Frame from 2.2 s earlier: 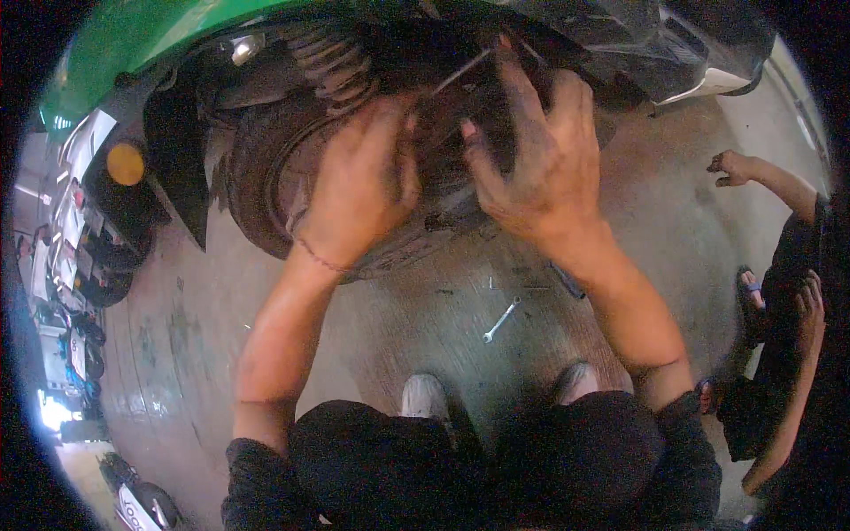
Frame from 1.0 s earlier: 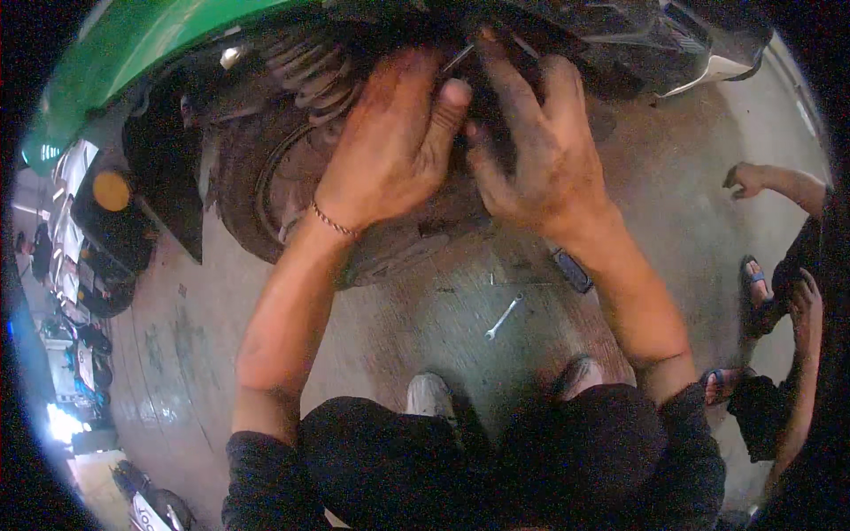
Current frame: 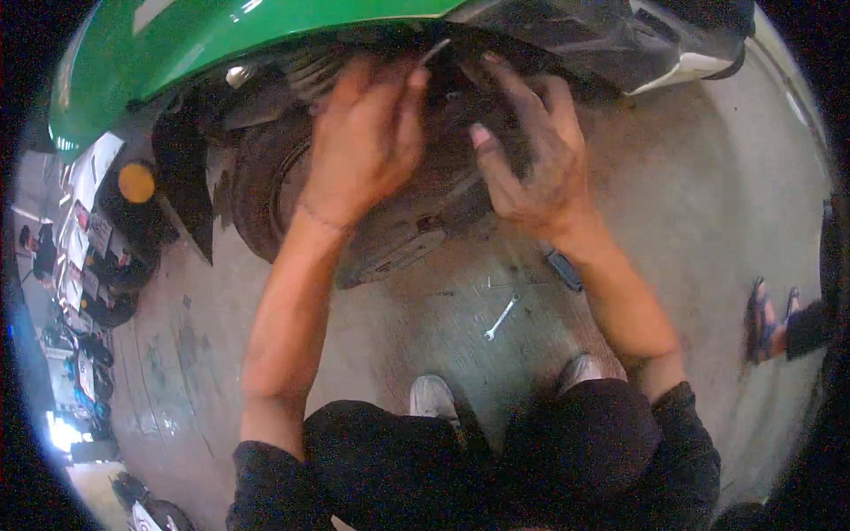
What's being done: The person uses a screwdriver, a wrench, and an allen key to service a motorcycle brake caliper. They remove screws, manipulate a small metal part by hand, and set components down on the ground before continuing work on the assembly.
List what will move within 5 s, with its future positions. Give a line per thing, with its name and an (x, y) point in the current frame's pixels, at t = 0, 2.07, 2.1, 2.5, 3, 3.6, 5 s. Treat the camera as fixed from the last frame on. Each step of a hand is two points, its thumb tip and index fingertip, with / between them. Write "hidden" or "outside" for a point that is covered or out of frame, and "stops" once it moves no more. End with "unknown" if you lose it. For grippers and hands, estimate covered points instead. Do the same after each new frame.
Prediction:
large silver allen key: (422, 61) (422, 55) (422, 54) (373, 55) (344, 53) (290, 55) (377, 48)
left hand: (410, 87)/(413, 66) (381, 96)/(409, 62) (381, 94)/(409, 60) (380, 86)/(395, 56) (293, 53)/(273, 57) (317, 81)/(308, 42) (306, 80)/(295, 60)
right hand: (486, 135)/(491, 60) (467, 110)/(472, 56) (467, 100)/(473, 53) (461, 75)/(470, 54) (459, 71)/(466, 52) (458, 48)/(473, 39) (462, 60)/(502, 51)

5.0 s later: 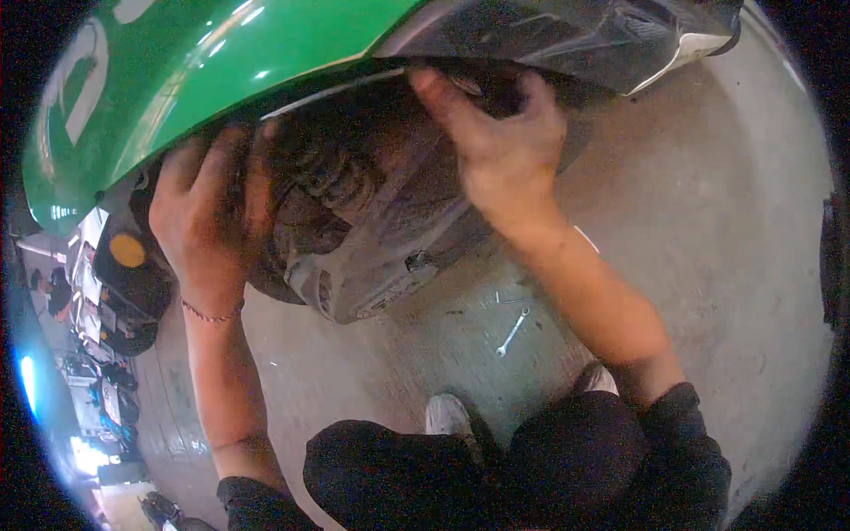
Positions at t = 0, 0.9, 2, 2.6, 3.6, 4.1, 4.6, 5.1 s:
large silver allen key: (325, 93) (345, 116) (324, 103) (323, 96) (320, 92) (358, 95) (354, 93) (349, 94)
left hand: (258, 142)/(243, 123) (260, 175)/(255, 139) (223, 142)/(189, 136) (298, 98)/(276, 96) (382, 87)/(348, 65) (392, 92)/(350, 67) (382, 92)/(341, 69) (307, 127)/(283, 99)
right hand: (423, 89)/(473, 66) (431, 102)/(463, 69) (422, 116)/(455, 83) (428, 95)/(454, 73) (426, 109)/(441, 76) (421, 106)/(466, 76) (425, 97)/(463, 72) (439, 111)/(423, 75)

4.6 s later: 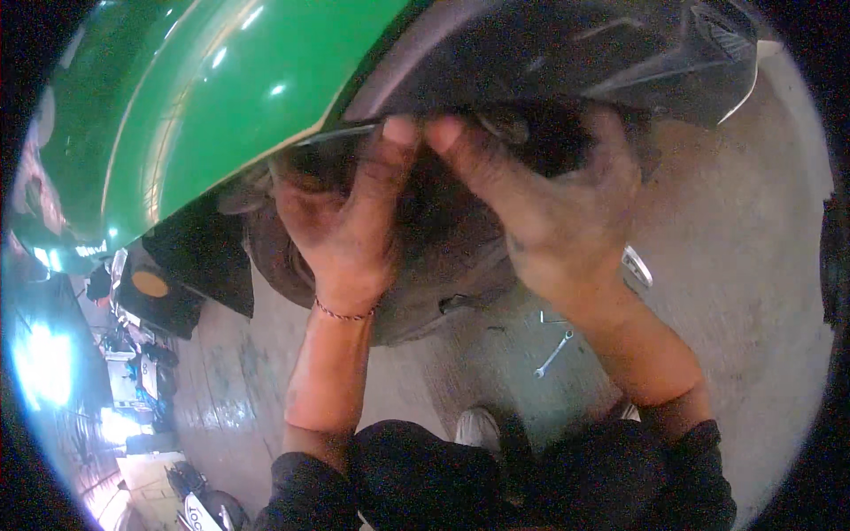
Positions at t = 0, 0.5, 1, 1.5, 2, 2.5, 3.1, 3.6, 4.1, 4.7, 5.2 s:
large silver allen key: (365, 130) (361, 130) (365, 139) (362, 143) (332, 144) (355, 134) (377, 142) hidden hidden (385, 142) (428, 152)
left hand: (400, 131)/(348, 96) (318, 166)/(283, 138) (316, 169)/(298, 142) (271, 166)/(294, 148) (262, 194)/(245, 188) (292, 207)/(289, 154) (328, 187)/(327, 137) (361, 149)/(338, 129) (368, 152)/(350, 129) (367, 151)/(344, 127) (377, 176)/(371, 145)
right hand: (459, 133)/(510, 94) (479, 149)/(455, 103) (488, 160)/(448, 123) (493, 161)/(457, 119) (485, 147)/(458, 112) (486, 148)/(455, 112) (476, 162)/(459, 123) (458, 175)/(472, 118) (456, 198)/(502, 120) (466, 182)/(492, 122) (473, 194)/(523, 113)

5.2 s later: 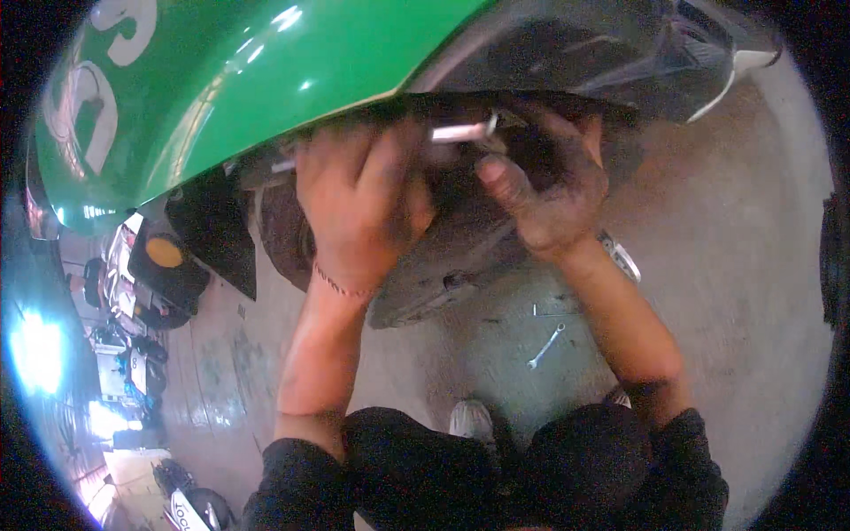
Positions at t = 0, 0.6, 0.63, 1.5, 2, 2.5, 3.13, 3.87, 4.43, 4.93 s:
large silver allen key: (436, 135) (546, 235) (588, 235) (575, 200) (570, 194) (555, 195) (637, 136) (612, 166) (590, 192) (590, 210)
left hand: (391, 155)/(387, 128) (548, 364)/(567, 353) (549, 362)/(563, 348) (559, 197)/(586, 194) (567, 199)/(590, 213) (537, 178)/(590, 204) (538, 124)/(521, 88) unknown
right hand: (472, 171)/(515, 106) (598, 382)/(600, 353) (612, 377)/(614, 348) (607, 278)/(616, 268) (607, 289)/(615, 281) (599, 271)/(596, 289) (680, 190)/(654, 160) unknown

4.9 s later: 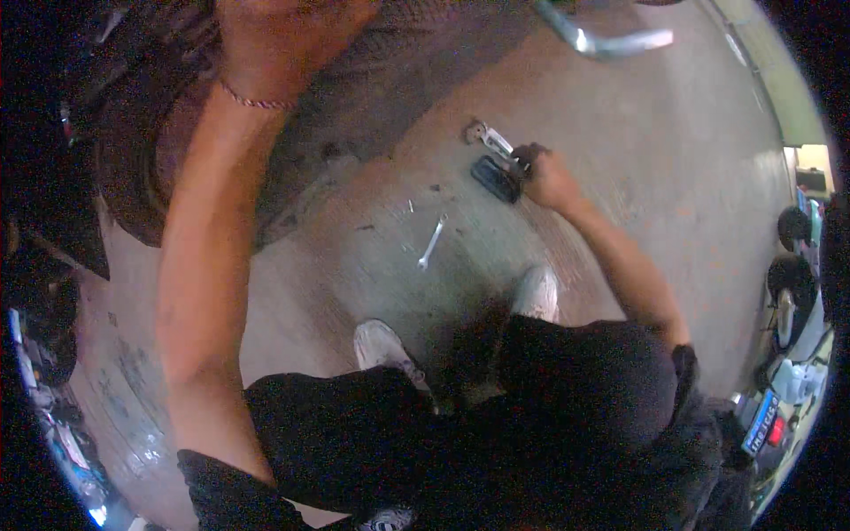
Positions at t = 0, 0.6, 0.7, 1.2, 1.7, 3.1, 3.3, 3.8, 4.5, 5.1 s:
large silver allen key: (547, 13) (480, 26) (500, 22) (540, 15) (551, 4) outside outside (603, 43) (624, 24) (642, 24)
metal locking pliers: (498, 143) (503, 135) (526, 144) (759, 377) (739, 361) (783, 153) (765, 63) (780, 167) (702, 133) hidden
left hand: outside outside outside outside outside outside outside (514, 54)/(599, 28) (559, 42)/(627, 11) (546, 48)/(617, 1)
right hand: (508, 168)/(515, 154) (507, 138)/(515, 130) (518, 131)/(518, 128) (666, 327)/(676, 225) (575, 182)/(600, 134) (777, 152)/(736, 67) (721, 39)/(668, 10) (696, 114)/(679, 50) (753, 282)/(766, 226) (793, 388)/(814, 336)

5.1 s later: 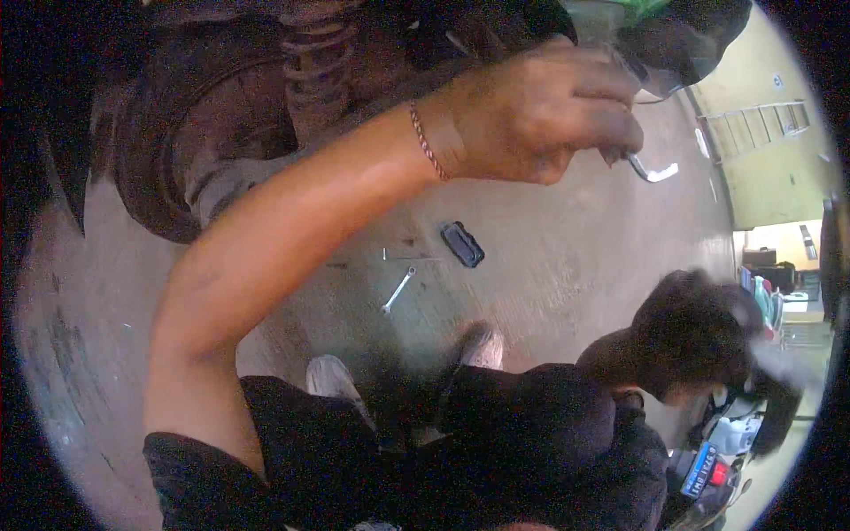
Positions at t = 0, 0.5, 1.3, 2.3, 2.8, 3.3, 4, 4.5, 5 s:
large silver allen key: (630, 157) (628, 152) (632, 161) (611, 150) (619, 152) (602, 146) (618, 138) (610, 124) (639, 131)
metal locking pliers: (760, 365) (730, 291) (734, 334) (721, 282) (727, 260) (700, 261) (724, 261) (537, 214) (491, 272)
left hand: (564, 160)/(619, 140) (559, 158)/(619, 137) (576, 172)/(615, 124) (570, 172)/(611, 122) (559, 173)/(612, 125) (545, 156)/(602, 121) (555, 153)/(616, 120) (564, 105)/(582, 117) (581, 100)/(598, 113)
right hand: (721, 377)/(731, 341) (692, 320)/(684, 282) (647, 261)/(634, 247) (662, 260)/(645, 252) (707, 314)/(697, 299) (629, 286)/(637, 255) (637, 222)/(631, 217) (519, 216)/(528, 206) (421, 295)/(416, 281)

